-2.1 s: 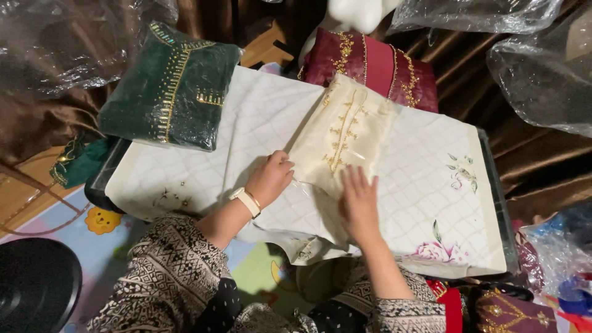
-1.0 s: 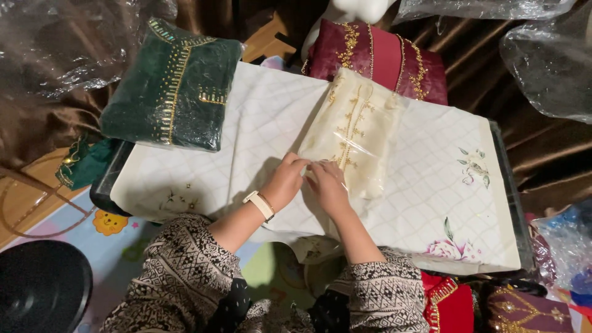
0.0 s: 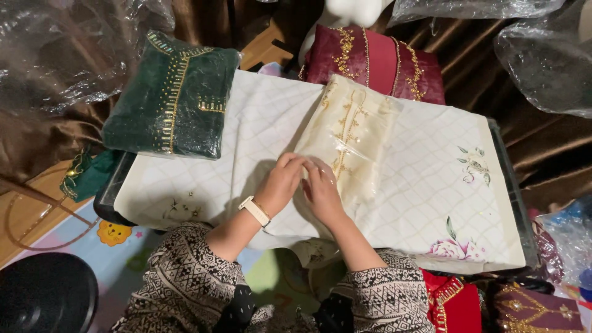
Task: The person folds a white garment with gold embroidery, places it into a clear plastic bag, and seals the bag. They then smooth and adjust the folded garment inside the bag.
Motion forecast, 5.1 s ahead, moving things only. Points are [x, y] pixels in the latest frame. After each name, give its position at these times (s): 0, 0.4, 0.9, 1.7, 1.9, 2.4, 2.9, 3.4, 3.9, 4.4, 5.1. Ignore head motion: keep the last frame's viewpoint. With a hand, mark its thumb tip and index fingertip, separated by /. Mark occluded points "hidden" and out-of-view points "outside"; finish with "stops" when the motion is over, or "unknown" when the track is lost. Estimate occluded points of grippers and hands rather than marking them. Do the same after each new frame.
left hand: [298, 173]/[306, 161] [299, 184]/[316, 173] [293, 179]/[304, 169] [318, 192]/[316, 192] [316, 193]/[312, 193] [334, 211]/[329, 204] [337, 204]/[339, 202] [322, 195]/[323, 194] [304, 189]/[310, 188] [310, 184]/[310, 183] [326, 180]/[330, 176]
right hand: [303, 183]/[302, 164] [300, 191]/[292, 161] [302, 202]/[297, 181] [363, 235]/[349, 197] [364, 232]/[348, 197] [361, 224]/[350, 204] [363, 218]/[355, 204] [363, 210]/[358, 205] [372, 204]/[373, 203] [375, 206]/[376, 204] [351, 189]/[347, 179]

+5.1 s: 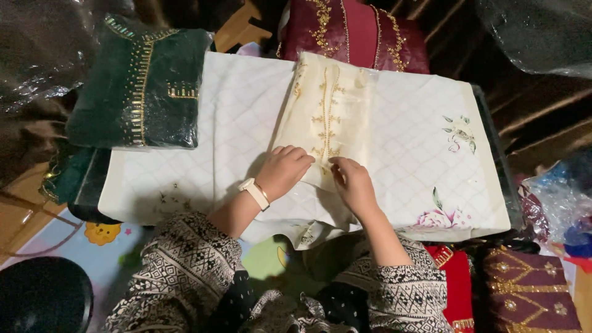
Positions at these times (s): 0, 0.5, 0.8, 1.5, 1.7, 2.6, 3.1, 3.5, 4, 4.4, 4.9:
left hand: [308, 165]/[312, 161] [319, 178]/[313, 161] [317, 169]/[315, 161] [314, 167]/[317, 169] [314, 165]/[319, 168] [317, 164]/[314, 164] [313, 159]/[313, 159] [314, 163]/[315, 162] [314, 164]/[313, 164] [314, 164]/[312, 166] [310, 163]/[310, 174]
right hand: [335, 172]/[330, 162] [332, 166]/[330, 159] [327, 167]/[326, 161] [321, 172]/[322, 167] [322, 170]/[322, 166] [320, 171]/[321, 168] [327, 171]/[323, 165] [324, 166]/[323, 164] [324, 169]/[321, 165] [321, 173]/[321, 168] [317, 172]/[319, 167]

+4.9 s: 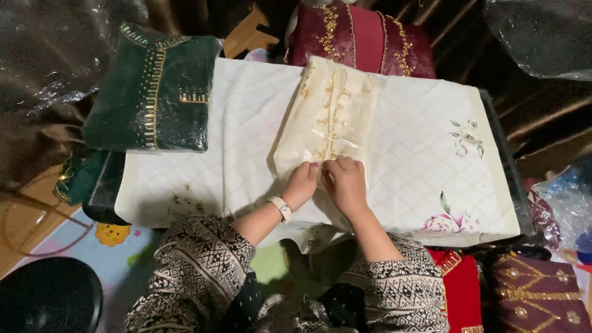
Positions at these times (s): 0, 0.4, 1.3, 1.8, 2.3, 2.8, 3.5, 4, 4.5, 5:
cream gold-embroidered garment in clear plastic bag: [328, 122] [325, 123] [313, 133] [313, 134] [328, 137] [337, 137] [342, 117] [324, 169] [317, 152] [315, 142]
left hand: [316, 165]/[316, 176] [317, 170]/[317, 178] [269, 183]/[261, 197] [260, 147]/[245, 156] [290, 181]/[279, 181] [312, 195]/[299, 169] [287, 129]/[296, 132] [309, 146]/[298, 141] [291, 139]/[262, 123] [282, 153]/[264, 135]
right hand: [323, 174]/[324, 168] [330, 175]/[328, 170] [324, 213]/[318, 204] [325, 213]/[320, 202] [372, 182]/[366, 173] [296, 154]/[316, 161] [363, 93]/[363, 91] [352, 181]/[367, 175] [355, 164]/[371, 153] [352, 155]/[364, 142]

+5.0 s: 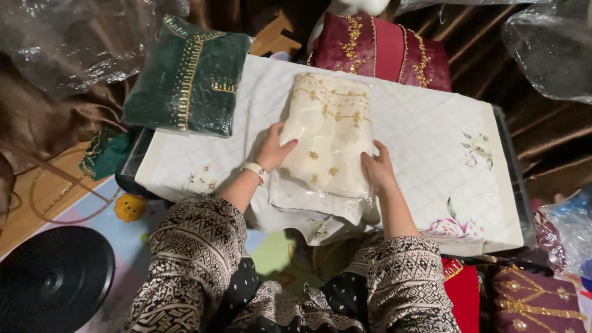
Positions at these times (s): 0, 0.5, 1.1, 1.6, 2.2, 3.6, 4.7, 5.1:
left hand: [296, 144]/[280, 125] [290, 192]/[297, 173] [291, 198]/[302, 186] [288, 194]/[299, 186] [290, 189]/[292, 188] [291, 185]/[291, 184] [292, 193]/[290, 188] [291, 191]/[287, 189]
right hand: [363, 153]/[376, 142] [327, 183]/[324, 170] [319, 200]/[311, 191] [327, 204]/[320, 190] [297, 205]/[299, 198] [302, 194]/[301, 188] [298, 198]/[299, 194] [297, 196]/[299, 194]

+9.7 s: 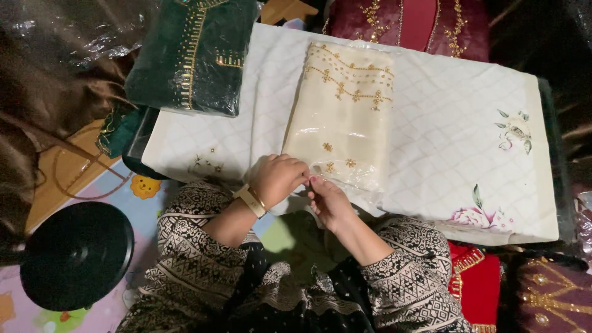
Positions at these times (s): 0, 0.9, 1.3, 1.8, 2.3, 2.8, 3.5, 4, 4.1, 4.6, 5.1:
left hand: [304, 180]/[302, 178] [304, 181]/[303, 178] [306, 180]/[303, 176] [300, 181]/[305, 175] [303, 176]/[303, 172] [308, 176]/[305, 174] [303, 179]/[309, 176] [300, 180]/[307, 174] [300, 180]/[305, 175] [314, 175]/[315, 169] [311, 173]/[317, 163]
right hand: [314, 178]/[314, 181] [313, 179]/[309, 181] [314, 178]/[310, 181] [313, 177]/[311, 180] [315, 175]/[312, 178] [314, 175]/[311, 178] [316, 174]/[313, 177] [317, 173]/[314, 175] [317, 174]/[315, 175] [317, 176]/[314, 182] [320, 183]/[322, 172]

